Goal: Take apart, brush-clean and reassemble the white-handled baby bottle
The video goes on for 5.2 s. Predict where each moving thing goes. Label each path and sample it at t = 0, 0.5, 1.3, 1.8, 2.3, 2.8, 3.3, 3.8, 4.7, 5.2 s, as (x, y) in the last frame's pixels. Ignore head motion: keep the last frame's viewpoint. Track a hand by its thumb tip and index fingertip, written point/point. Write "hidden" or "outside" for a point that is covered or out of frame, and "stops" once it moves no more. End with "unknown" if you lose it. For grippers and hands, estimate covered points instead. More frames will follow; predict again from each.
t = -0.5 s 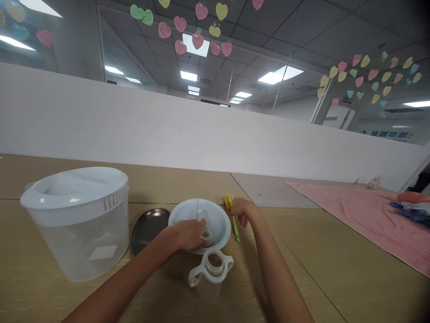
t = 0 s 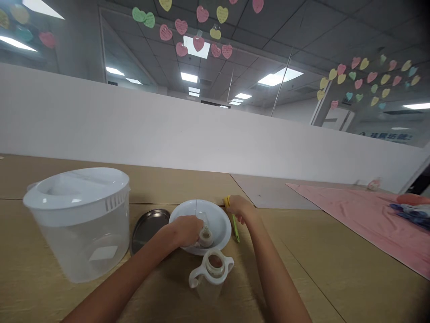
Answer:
yellow sponge brush with green handle: (233, 218) (239, 210) (220, 191) (227, 190) (232, 189) (229, 191) (235, 189) (225, 189) (220, 192) (230, 182)
weighted straw with clear disc: (200, 229) (200, 208) (182, 176) (164, 203) (151, 219) (136, 238) stops
clear plastic bottle cap: (203, 218) (203, 218) (203, 218) (203, 218) (203, 218) (198, 218) (199, 203) (186, 175) (187, 180) (166, 168)
left hand: (195, 234)/(198, 235) (200, 203)/(196, 214) (189, 171)/(194, 170) (160, 198)/(161, 206) unknown
right hand: (227, 216)/(230, 216) (240, 215)/(240, 216) (237, 195)/(231, 204) (244, 196)/(243, 206) (247, 195)/(248, 205) (244, 195)/(245, 205) (250, 194)/(250, 206) (244, 198)/(238, 209) (232, 201)/(221, 199) (240, 190)/(231, 187)

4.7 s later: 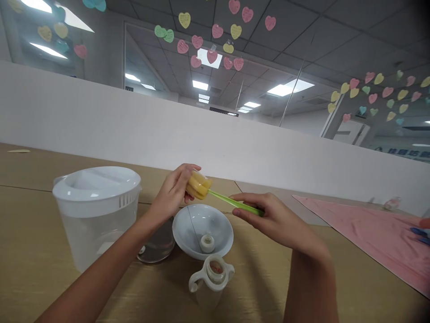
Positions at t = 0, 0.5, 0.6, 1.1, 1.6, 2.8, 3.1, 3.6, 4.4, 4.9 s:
yellow sponge brush with green handle: (224, 198) (235, 189) (239, 186) (222, 193) (221, 193) (224, 202) (222, 208) (226, 202) (225, 203) (231, 199)
clear plastic bottle cap: (196, 184) (177, 171) (169, 192) hidden hidden (161, 229) (161, 229) (161, 229) (161, 229) hidden
white collar with nipple: (208, 243) (208, 243) (208, 243) (208, 243) (208, 243) (184, 203) (180, 209) (154, 237) (158, 241) (158, 241)
thin wire straw brush: (193, 226) (193, 226) (193, 226) (193, 226) (193, 226) (193, 226) (193, 226) (193, 226) (194, 231) (194, 192)
left hand: (191, 166)/(201, 172) (180, 180)/(184, 169) (171, 193)/(181, 185) (165, 222)/(172, 217) (181, 213)/(187, 212) (183, 192)/(188, 193) (176, 198)/(180, 198) (156, 227)/(165, 218) (200, 229)/(202, 228) (198, 203)/(202, 207)
right hand: (236, 207)/(225, 205) (244, 198)/(236, 194) (248, 197)/(241, 192) (233, 201)/(226, 197) (235, 201)/(226, 197) (238, 210)/(230, 212) (237, 213)/(229, 220) (239, 209)/(233, 214) (238, 209)/(231, 211) (244, 205)/(237, 209)

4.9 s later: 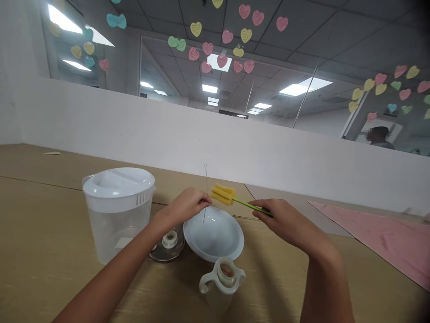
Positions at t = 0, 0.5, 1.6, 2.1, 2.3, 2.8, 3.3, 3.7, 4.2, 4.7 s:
yellow sponge brush with green handle: (242, 202) (250, 200) (247, 236) stops
weighted straw with clear disc: (153, 235) (153, 235) (153, 235) (153, 235) (167, 224) (182, 212) (213, 211) (212, 212) (213, 210) (214, 201)
thin wire straw brush: (206, 194) (202, 197) (246, 201) (247, 204) (245, 203) (247, 200) (278, 212) (280, 210) (284, 212) (287, 209)
left hand: (209, 205)/(213, 209) (202, 203)/(206, 209) (197, 215)/(205, 220) unknown
right hand: (255, 209)/(248, 212) (260, 210)/(256, 210) (250, 184)/(249, 204) (251, 185)/(251, 206) (249, 186)/(250, 206) (252, 183)/(250, 204) (315, 195)/(287, 232) (320, 198)/(292, 230) (317, 201)/(295, 231) (320, 194)/(304, 229)

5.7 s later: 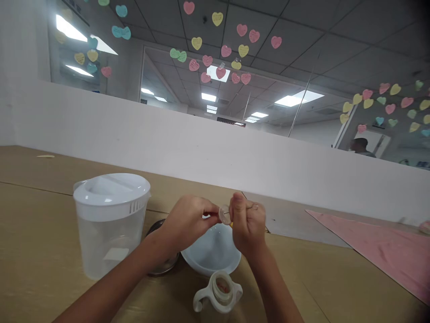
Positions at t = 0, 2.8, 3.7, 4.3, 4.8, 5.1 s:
weighted straw with clear disc: (220, 214) hidden (229, 222) (238, 256) (239, 253) (236, 251)
white collar with nipple: (164, 251) (164, 251) hidden hidden hidden (181, 222)
thin wire straw brush: (239, 206) (233, 231) (215, 251) stops
right hand: (237, 196)/(235, 224) (233, 211)/(244, 229) (234, 194)/(227, 209) (227, 235)/(223, 232) (229, 235)/(224, 225) (229, 231)/(224, 222)

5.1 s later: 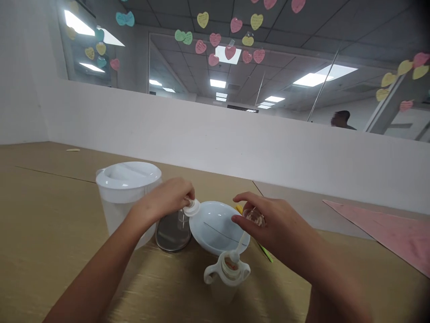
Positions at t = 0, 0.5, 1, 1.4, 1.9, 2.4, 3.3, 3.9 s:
weighted straw with clear disc: (245, 234) (238, 231) (231, 246) (230, 241) (233, 264) hidden hidden hidden
white collar with nipple: (191, 207) (213, 203) (215, 199) (223, 200) (239, 245) (234, 263) (229, 262) (230, 261)
left hand: (186, 201)/(190, 203) (205, 198)/(208, 199) (203, 196)/(211, 201) (211, 201)/(222, 203) (215, 277)/(211, 237) (218, 282)/(219, 246) (221, 283)/(213, 272) (222, 283)/(219, 260)
right hand: (237, 215)/(233, 207) (229, 225)/(223, 214) (216, 235)/(216, 209) (206, 223)/(207, 180) (238, 232)/(228, 234) (230, 249)/(225, 249) (245, 256)/(240, 265) (236, 285)/(228, 278)

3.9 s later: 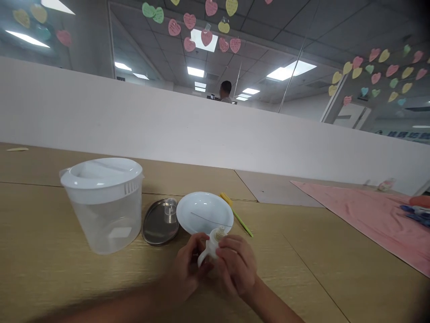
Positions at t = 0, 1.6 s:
left hand: (211, 261)/(208, 242) (206, 244)/(203, 224)
right hand: (224, 259)/(217, 255) (211, 239)/(218, 223)

